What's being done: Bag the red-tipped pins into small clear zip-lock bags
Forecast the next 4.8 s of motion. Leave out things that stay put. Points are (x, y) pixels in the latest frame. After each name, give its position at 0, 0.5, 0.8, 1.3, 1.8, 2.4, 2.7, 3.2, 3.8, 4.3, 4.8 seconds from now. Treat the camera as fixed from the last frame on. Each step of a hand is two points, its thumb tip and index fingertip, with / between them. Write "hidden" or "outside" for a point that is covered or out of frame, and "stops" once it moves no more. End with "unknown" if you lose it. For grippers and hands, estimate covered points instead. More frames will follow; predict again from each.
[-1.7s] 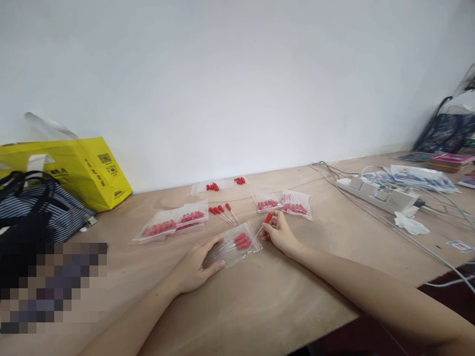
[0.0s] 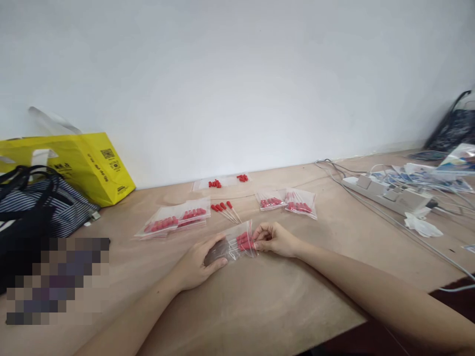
filled zip-lock bag of red pins: (301, 204) (304, 198) (307, 197) (316, 202) (315, 202) (302, 205) stops
red-tipped pin: hidden hidden hidden (300, 197) (296, 197) (284, 193) (252, 193) (240, 197) (268, 218) (246, 227) (240, 233)
red-tipped pin: hidden hidden (283, 197) (288, 199) (288, 199) (282, 196) (250, 195) (238, 208) stops
right hand: (252, 249)/(255, 245) (285, 208)/(279, 198) (294, 205)/(289, 196) (298, 204)/(298, 198) (287, 196)/(299, 191) (280, 196)/(286, 197) (252, 196)/(256, 202) (238, 201)/(241, 203) (270, 209)/(275, 212) (249, 223)/(254, 222) (245, 229)/(245, 234)

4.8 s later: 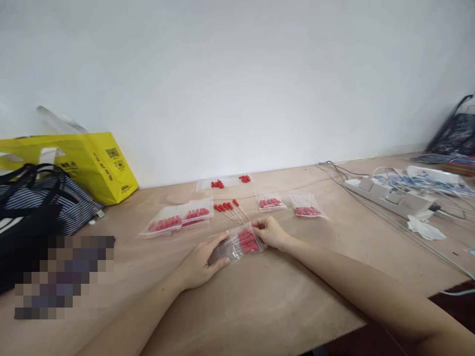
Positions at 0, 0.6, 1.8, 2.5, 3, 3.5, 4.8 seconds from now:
clear zip-lock bag with red pins: (241, 242) (241, 244) (235, 236) (231, 230) (232, 230) (231, 232) (228, 232)
left hand: (227, 257)/(231, 235) (225, 260)/(233, 239) (237, 268)/(235, 257) (225, 250)/(230, 250) (223, 250)/(231, 250) (235, 248)/(241, 248) (227, 251)/(234, 249)
right hand: (248, 229)/(248, 234) (251, 240)/(253, 238) (259, 239)/(254, 239) (255, 234)/(257, 236) (254, 235)/(258, 238) (247, 245)/(251, 246) (241, 248)/(241, 248)

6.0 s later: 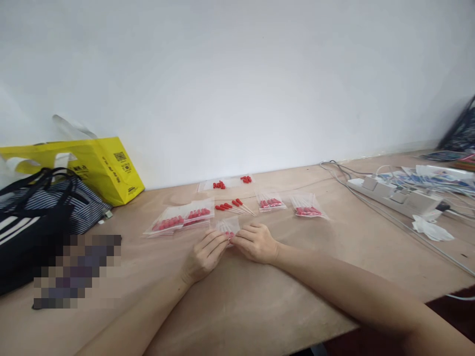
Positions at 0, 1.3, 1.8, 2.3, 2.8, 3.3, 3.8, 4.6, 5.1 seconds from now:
clear zip-lock bag with red pins: (228, 230) (254, 198) (260, 197) stops
filled zip-lock bag of red pins: (307, 207) (307, 207) (307, 207) (307, 207) (307, 207) (301, 205) (287, 196) stops
small clear zip-lock bag: hidden hidden hidden (298, 189) (238, 236) (233, 246) (231, 242) (229, 242) (226, 240)
red-tipped pin: (245, 206) (245, 206) (245, 206) (245, 206) (245, 206) (245, 206) (245, 206) (264, 186) (267, 218)
left hand: (225, 245)/(233, 245) (219, 244)/(223, 238) (221, 244)/(225, 235) (219, 246)/(225, 236) (216, 237)/(222, 225) (228, 249)/(234, 238) (228, 247)/(229, 236) (234, 257)/(233, 232) (235, 256)/(235, 232)
right hand: (236, 243)/(233, 244) (268, 206)/(268, 207) (290, 190)/(291, 192) (293, 185)/(294, 184) (239, 222)/(242, 219) (301, 207)/(301, 203) (264, 195)/(262, 197) (260, 185)/(261, 188) (269, 211)/(274, 205)

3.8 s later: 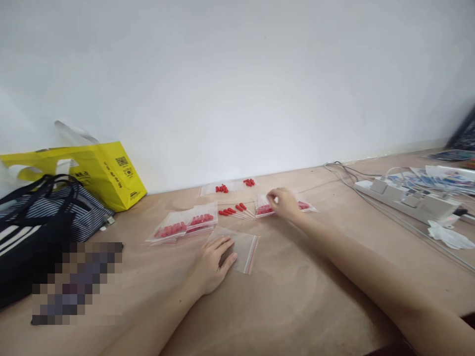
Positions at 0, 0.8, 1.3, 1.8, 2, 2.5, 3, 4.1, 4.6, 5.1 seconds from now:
red-tipped pin: (247, 211) (270, 191) (273, 224) (260, 229) (250, 240) (250, 242) (245, 243) (239, 247) stops
red-tipped pin: (243, 212) (243, 212) (243, 212) (243, 212) (243, 212) (243, 212) (243, 212) (239, 207) (276, 205) (266, 218)
left hand: (234, 255)/(235, 243) (240, 266)/(238, 239) (241, 266)/(241, 239) (242, 263)/(241, 238) (242, 262)/(243, 236) (248, 259)/(248, 235) (227, 254)/(227, 234) (216, 255)/(220, 239) stops
right hand: (270, 200)/(267, 201) (266, 189)/(267, 192) (275, 216)/(280, 210) (268, 220)/(273, 220) (256, 239)/(259, 236) (257, 244)/(254, 241) (257, 245)/(254, 241) (237, 213)/(237, 211) (278, 193)/(281, 188) (276, 211)/(280, 211)

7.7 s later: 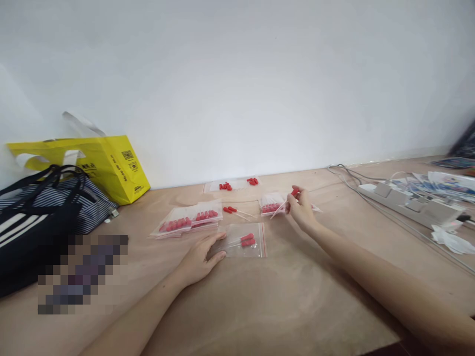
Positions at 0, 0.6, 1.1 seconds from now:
red-tipped pin: hidden (272, 217) (250, 230)

